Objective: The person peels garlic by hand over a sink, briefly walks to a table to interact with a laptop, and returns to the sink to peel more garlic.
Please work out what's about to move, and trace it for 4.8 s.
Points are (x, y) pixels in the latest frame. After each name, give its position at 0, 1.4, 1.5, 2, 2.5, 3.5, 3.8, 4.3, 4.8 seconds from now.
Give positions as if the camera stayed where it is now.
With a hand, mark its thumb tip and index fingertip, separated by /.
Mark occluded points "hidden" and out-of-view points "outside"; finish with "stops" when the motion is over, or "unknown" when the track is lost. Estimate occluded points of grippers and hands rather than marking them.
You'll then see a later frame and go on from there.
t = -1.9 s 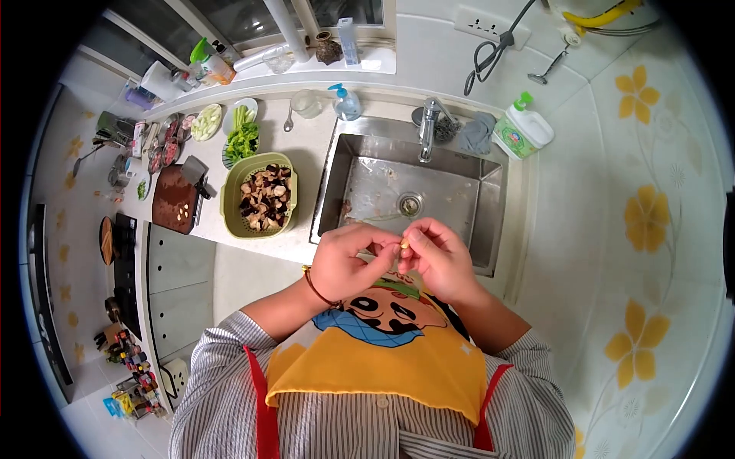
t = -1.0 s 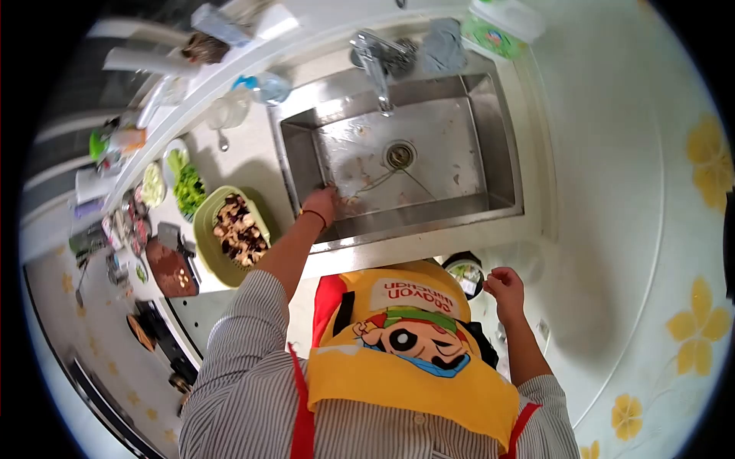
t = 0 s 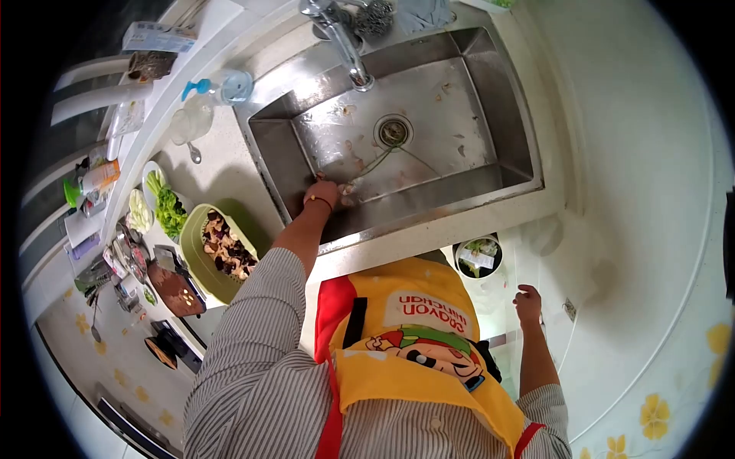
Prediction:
garlic clove: hidden hidden hidden hidden (415, 426) (392, 382) (388, 386) (399, 348) (398, 413)
left hand: (336, 191)/(331, 193) (330, 189)/(331, 184) (338, 192)/(333, 187) (379, 201)/(373, 194) (399, 442)/(389, 445) (379, 380)/(391, 379) (371, 377)/(382, 371) (353, 359)/(354, 349) (372, 434)/(370, 439)
right hand: (519, 296)/(519, 287) (517, 295)/(523, 287) (515, 305)/(519, 298) (512, 262)/(511, 252) (435, 419)/(408, 403) (405, 379)/(382, 387) (396, 397)/(367, 400) (426, 355)/(392, 320) (415, 401)/(397, 381)

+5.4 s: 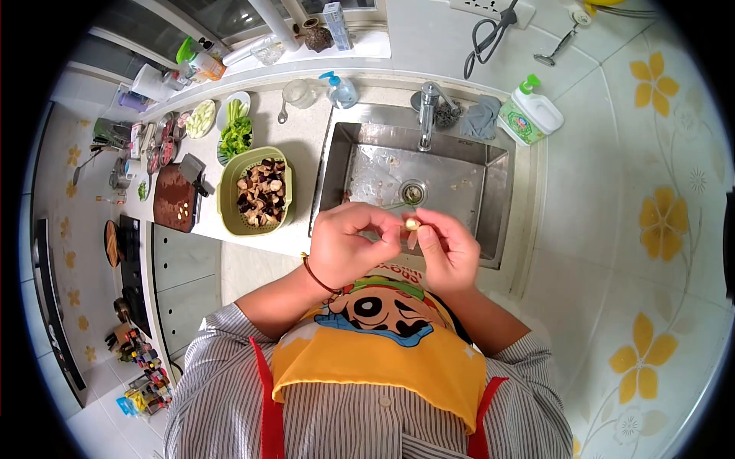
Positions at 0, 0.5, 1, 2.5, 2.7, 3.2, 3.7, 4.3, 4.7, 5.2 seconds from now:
garlic clove: (411, 224) (414, 235) (410, 246) (409, 235) (406, 244) (412, 239) (413, 243) (414, 243) (413, 246) (410, 248)
left hand: (395, 231)/(393, 226) (386, 225)/(390, 219) (395, 248)/(396, 243) (397, 244)/(399, 243) (389, 235)/(394, 238) (398, 252)/(404, 247) (401, 251)/(403, 247) (397, 257)/(406, 245) stops
right hand: (419, 232)/(416, 213) (420, 241)/(417, 226) (417, 250)/(411, 228) (417, 242)/(409, 220) (415, 246)/(406, 232) (417, 242)/(410, 234) (417, 244)/(412, 237) (419, 244)/(411, 236) (418, 246)/(411, 238) (414, 250)/(409, 241)

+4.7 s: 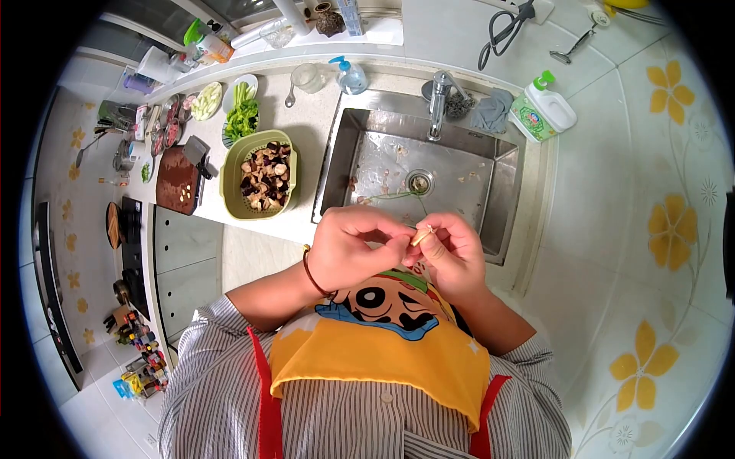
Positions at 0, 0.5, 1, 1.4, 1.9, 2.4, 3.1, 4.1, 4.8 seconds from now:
garlic clove: (420, 236) (417, 238) (414, 233) (408, 221) (409, 231) (429, 223) hidden hidden (181, 191)
left hand: (402, 245)/(408, 238) (401, 243)/(410, 237) (403, 241)/(406, 238) (396, 234)/(397, 227) (393, 237)/(396, 231) (387, 231)/(401, 202) (422, 268)/(428, 259) (265, 221)/(271, 206) (180, 188)/(179, 189)
right hand: (426, 237)/(418, 229) (421, 241)/(416, 232) (419, 233)/(414, 225) (419, 229)/(420, 212) (418, 232)/(408, 223) (438, 221)/(426, 210) (468, 321)/(468, 322) (307, 212)/(311, 210) (77, 258)/(73, 249)

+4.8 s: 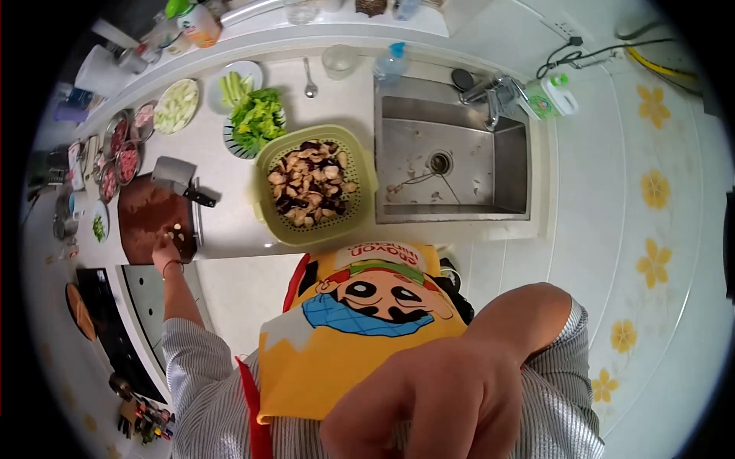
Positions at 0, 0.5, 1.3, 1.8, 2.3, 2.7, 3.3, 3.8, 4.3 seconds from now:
garlic clove: hidden (404, 180) (429, 186) (559, 238) (572, 243) (572, 240) (583, 232) (573, 229) (577, 225)
left hand: (167, 232)/(164, 234) (196, 287)/(189, 283) (365, 238)/(365, 232) (558, 244)/(559, 240) (570, 248)/(568, 249) (566, 242)/(564, 244) (583, 240)/(579, 237) (567, 236)/(564, 237) (557, 228)/(557, 228)
right hand: outside (425, 168)/(422, 166) (435, 181)/(434, 173) (556, 242)/(562, 231) (571, 246)/(578, 238) (574, 242)/(581, 237) (582, 231)/(591, 230) (577, 228)/(585, 229) (574, 232)/(579, 220)

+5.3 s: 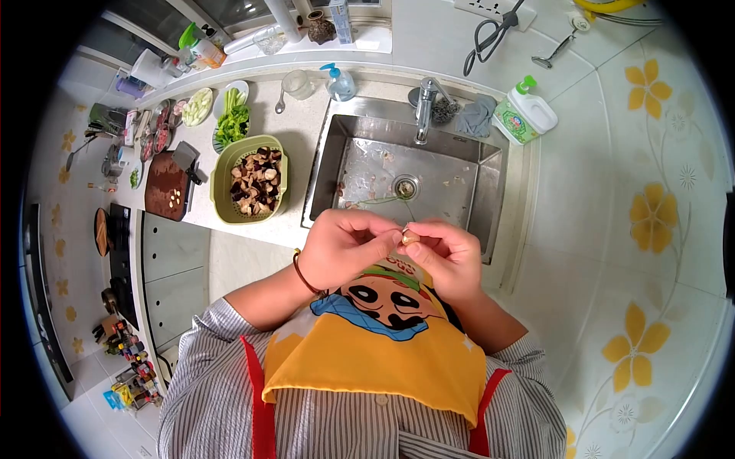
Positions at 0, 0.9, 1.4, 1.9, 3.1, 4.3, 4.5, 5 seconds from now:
right hand: (412, 251)/(412, 228) (405, 244)/(402, 220) (412, 241)/(411, 217) (420, 238)/(418, 227) (412, 241)/(407, 222) (410, 246)/(414, 230) stops

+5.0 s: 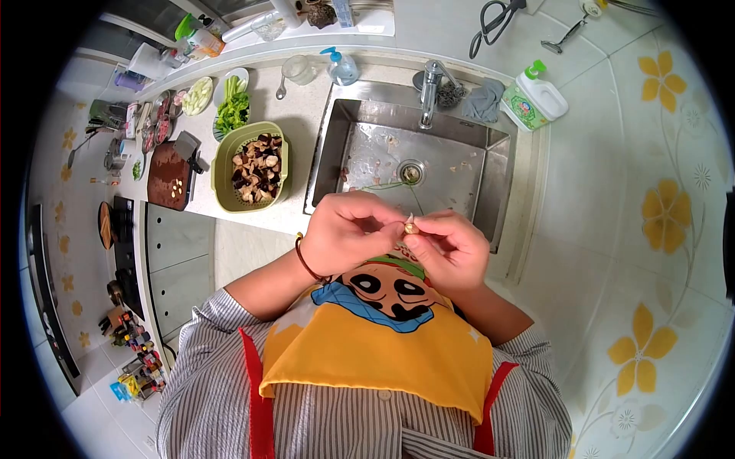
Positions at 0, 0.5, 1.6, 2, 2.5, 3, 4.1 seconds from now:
garlic clove: (410, 227) (409, 227) (420, 217) (421, 214) (416, 224) (411, 224) (411, 220)
left hand: (399, 230)/(402, 228) (396, 227)/(400, 226) (393, 217)/(391, 214) (399, 214)/(405, 206) (402, 228)/(406, 219) (402, 224)/(402, 217) (401, 222)/(401, 219)
right hand: (411, 240)/(416, 224) (408, 238)/(415, 221) (426, 227)/(426, 207) (431, 217)/(424, 202) (426, 218)/(417, 213) (423, 218)/(412, 216) (418, 214)/(411, 214)

